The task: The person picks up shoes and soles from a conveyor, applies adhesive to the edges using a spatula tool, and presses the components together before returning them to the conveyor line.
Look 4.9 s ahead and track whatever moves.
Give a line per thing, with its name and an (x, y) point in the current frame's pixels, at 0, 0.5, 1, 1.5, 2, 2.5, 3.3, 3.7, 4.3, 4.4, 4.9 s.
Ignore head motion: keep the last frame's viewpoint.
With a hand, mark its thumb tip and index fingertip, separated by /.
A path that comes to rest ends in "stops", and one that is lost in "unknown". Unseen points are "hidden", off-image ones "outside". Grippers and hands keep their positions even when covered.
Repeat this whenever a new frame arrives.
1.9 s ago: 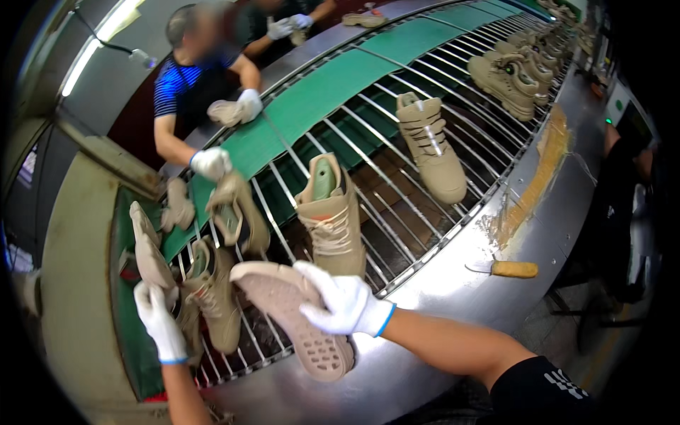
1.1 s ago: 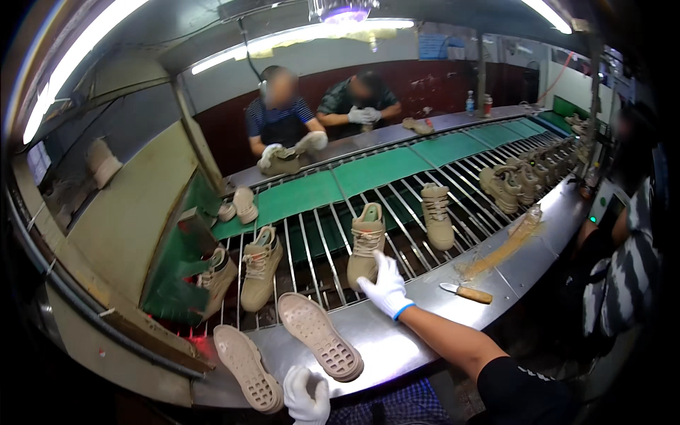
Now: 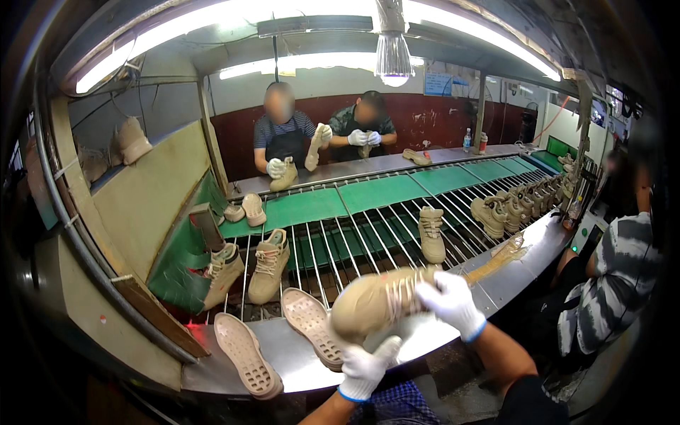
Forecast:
pale beige rubber sole: (311, 324) (311, 324) (356, 334) (391, 395) (389, 373) (396, 368) (376, 367) (365, 367) (384, 383) (369, 388) (356, 375)
tan lace-up shoe upper: (382, 302) (425, 390) (428, 372) (426, 404) (408, 414) (402, 418) (399, 407) (357, 415) (363, 420) (361, 422) (356, 421)
left hand: (397, 340)/(351, 312) (361, 320)/(344, 301) (331, 290)/(335, 281) (387, 375)/(393, 359) (377, 368)/(385, 353) (374, 373)/(386, 359) (394, 380)/(380, 352) (339, 361)/(321, 348) (345, 373)/(324, 351) (341, 377)/(326, 359) (332, 370)/(319, 354)
right hand: (419, 286)/(416, 287) (445, 372)/(418, 378) (449, 344)/(421, 347) (444, 386)/(413, 392) (425, 396)/(401, 407) (421, 397)/(403, 407) (409, 391)/(390, 400) (387, 406)/(381, 395) (353, 358)/(344, 355) (364, 379)/(350, 363) (383, 383)/(375, 366)

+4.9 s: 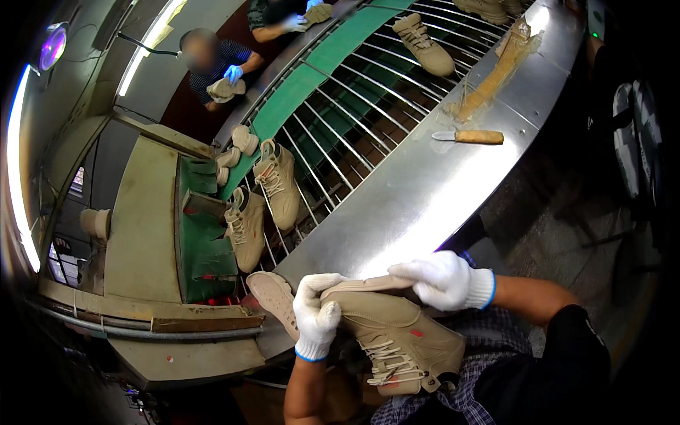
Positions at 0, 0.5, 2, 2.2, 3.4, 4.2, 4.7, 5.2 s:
pale beige rubber sole: (382, 284) (378, 296) (418, 262) (411, 261) (425, 284) (362, 329) (434, 318) (433, 355)
tan lace-up shoe upper: (402, 340) (400, 345) (451, 315) (440, 322) (444, 326) (362, 372) (416, 284) (409, 291)
left hand: (338, 302)/(333, 277) (333, 309)/(330, 285) (414, 263)/(394, 242) (410, 271)/(395, 247) (418, 304)/(416, 263) (334, 342)/(390, 293) (391, 251)/(405, 265) (429, 362)/(412, 341)
right hand: (416, 284)/(398, 267) (418, 306)/(388, 285) (436, 249)/(423, 220) (431, 267)/(418, 228) (451, 275)/(432, 244) (412, 367)/(402, 307) (452, 342)/(453, 290) (434, 373)/(426, 337)

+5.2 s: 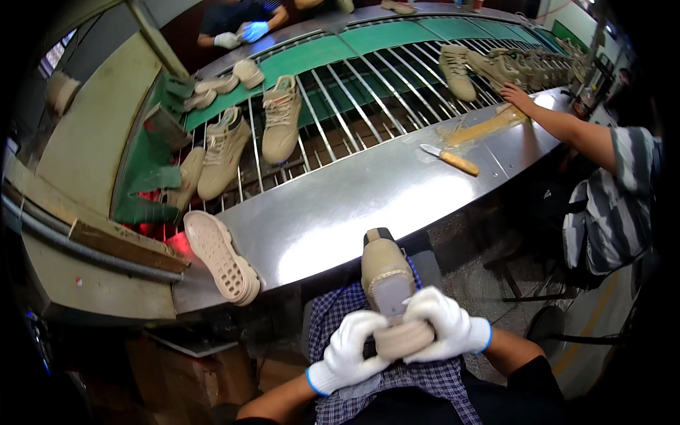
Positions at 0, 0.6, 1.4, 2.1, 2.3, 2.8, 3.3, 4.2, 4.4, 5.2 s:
pale beige rubber sole: (404, 339) (403, 317) (409, 311) (407, 309) (402, 310) (390, 316) (387, 316) (394, 307) (393, 296) (398, 171)
tan lace-up shoe upper: (387, 271) (387, 269) (390, 261) (394, 268) (387, 271) (368, 278) (370, 278) (377, 275) (372, 268) (355, 210)
left hand: (391, 350)/(384, 323) (396, 336)/(383, 301) (402, 328)/(389, 293) (403, 328)/(384, 295) (398, 331)/(379, 299) (395, 335)/(367, 308) (387, 334)/(358, 299) (361, 330)/(341, 273) (348, 298)/(337, 249) (383, 254)/(324, 197)
right hand: (404, 358)/(405, 317) (406, 335)/(407, 291) (406, 329)/(416, 287) (415, 330)/(412, 282) (409, 328)/(405, 286) (404, 336)/(391, 297) (399, 339)/(390, 293) (399, 330)/(395, 260) (396, 322)/(395, 261) (420, 168)/(393, 147)

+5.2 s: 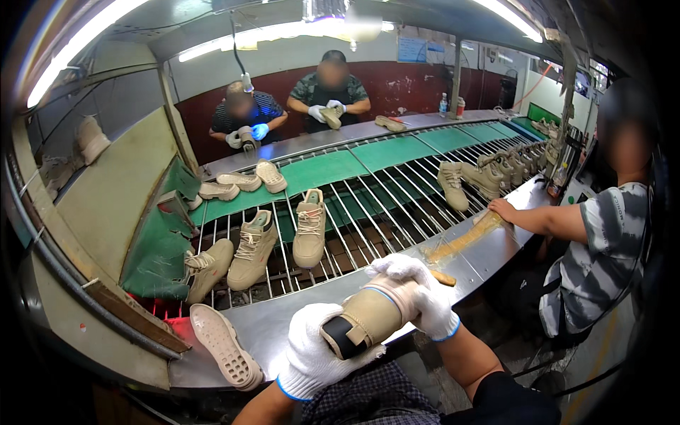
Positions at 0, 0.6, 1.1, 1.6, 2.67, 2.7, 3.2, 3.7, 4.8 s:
pale beige rubber sole: (395, 292) (360, 271) (279, 310) (317, 316) (332, 300) (334, 299) (350, 284) (314, 305) (328, 313)
tan lace-up shoe upper: (363, 319) (347, 304) (274, 343) (325, 343) (330, 339) (329, 343) (330, 345) (337, 329) (331, 343)
wooden-handled spatula knife: (442, 278) (438, 276) (435, 273) (388, 307) (340, 318) (336, 324) (379, 292) (384, 291) (343, 328)
left hand: (382, 349)/(342, 310) (367, 330)/(320, 297) (252, 349)/(225, 342) (315, 373)/(285, 361) (329, 351)/(308, 317) (329, 351)/(310, 317) (358, 310)/(340, 277) (300, 348)/(281, 303) (326, 343)/(315, 317)
right hand: (411, 290)/(392, 276) (341, 263)/(331, 264) (454, 289)/(447, 271) (406, 316)/(401, 299) (351, 330)/(340, 308) (349, 340)/(337, 318) (378, 302)/(386, 286) (382, 303)/(386, 291) (346, 336)/(358, 326)

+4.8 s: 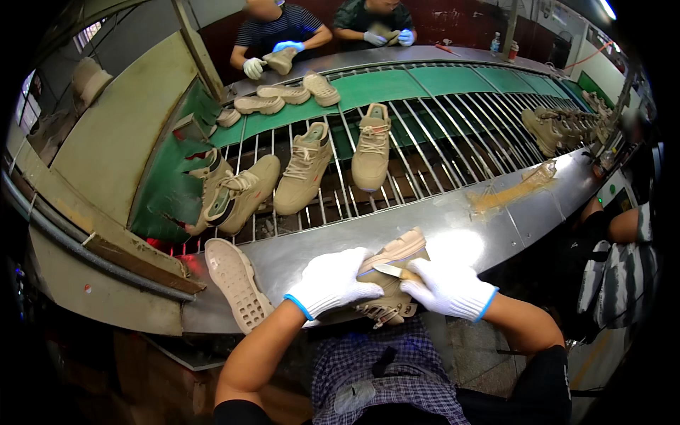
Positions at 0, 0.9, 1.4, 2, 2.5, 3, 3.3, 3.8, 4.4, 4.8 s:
pale beige rubber sole: (385, 254) (379, 255) (376, 254) (373, 253) (364, 255) (375, 252) (377, 263) (348, 264) (397, 219) (387, 261)
tan lace-up shoe upper: (385, 291) (393, 284) (390, 280) (385, 284) (370, 291) (374, 301) (374, 299) (357, 289) (376, 259) (380, 293)
wooden-handled spatula knife: (402, 274) (382, 314) (377, 294) (390, 304) (415, 265) (399, 271) (409, 279) (451, 238) stops
left hand: (380, 291)/(367, 256) (366, 305)/(359, 259) (365, 305)/(354, 259) (357, 299)/(353, 259) (344, 308)/(344, 275) (387, 290)/(363, 247) (382, 298)/(378, 250) (388, 322)/(410, 312) (381, 296)/(351, 250) (396, 335)/(392, 312)
right hand: (405, 286)/(417, 273) (370, 313)/(371, 322) (371, 301)/(377, 301) (381, 301)/(377, 307) (416, 278)/(423, 267) (418, 280)/(420, 273) (417, 286)/(417, 275) (403, 235)/(393, 242) (417, 242)/(417, 206) (419, 294)/(435, 281)

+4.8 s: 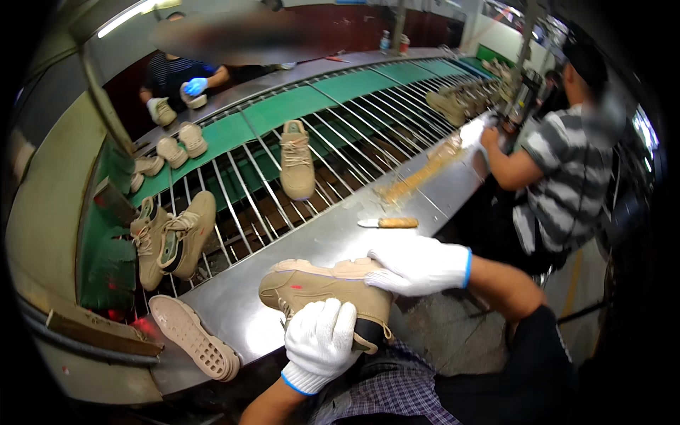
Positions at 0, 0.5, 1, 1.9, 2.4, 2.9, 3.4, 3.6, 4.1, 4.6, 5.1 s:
pale beige rubber sole: (329, 268) (335, 307) (353, 279) (369, 144) stops
pale beige rubber sole: (194, 338) (194, 338) (194, 338) (194, 338) (194, 338) (194, 338) (199, 336) (253, 332) (323, 323) (317, 319) (311, 320)
tan lace-up shoe upper: (335, 299) (326, 336) (320, 297) (349, 151) stops
tan lace-up shoe upper: (296, 160) (296, 160) (296, 160) (288, 165) (247, 256) (325, 340) (368, 335) (371, 334) (373, 352) (353, 360) (351, 360)
left hand: (364, 325)/(350, 304) (340, 371)/(346, 361) (318, 344)/(307, 328) (283, 334)/(270, 320) (254, 316)/(230, 309) (253, 327)/(238, 311) (156, 300)/(164, 295) (214, 306)/(219, 290) (317, 328)/(319, 306) (299, 329)/(304, 312) (298, 329)/(302, 314)
right hand: (369, 280)/(380, 265) (358, 334)/(337, 311) (352, 288)/(337, 285) (281, 147)/(313, 130) (263, 228)/(250, 224) (345, 330)/(345, 321) (377, 314)/(362, 321) (375, 309)/(353, 323) (381, 330)/(355, 343) (362, 339)/(344, 343) (360, 337)/(344, 343)

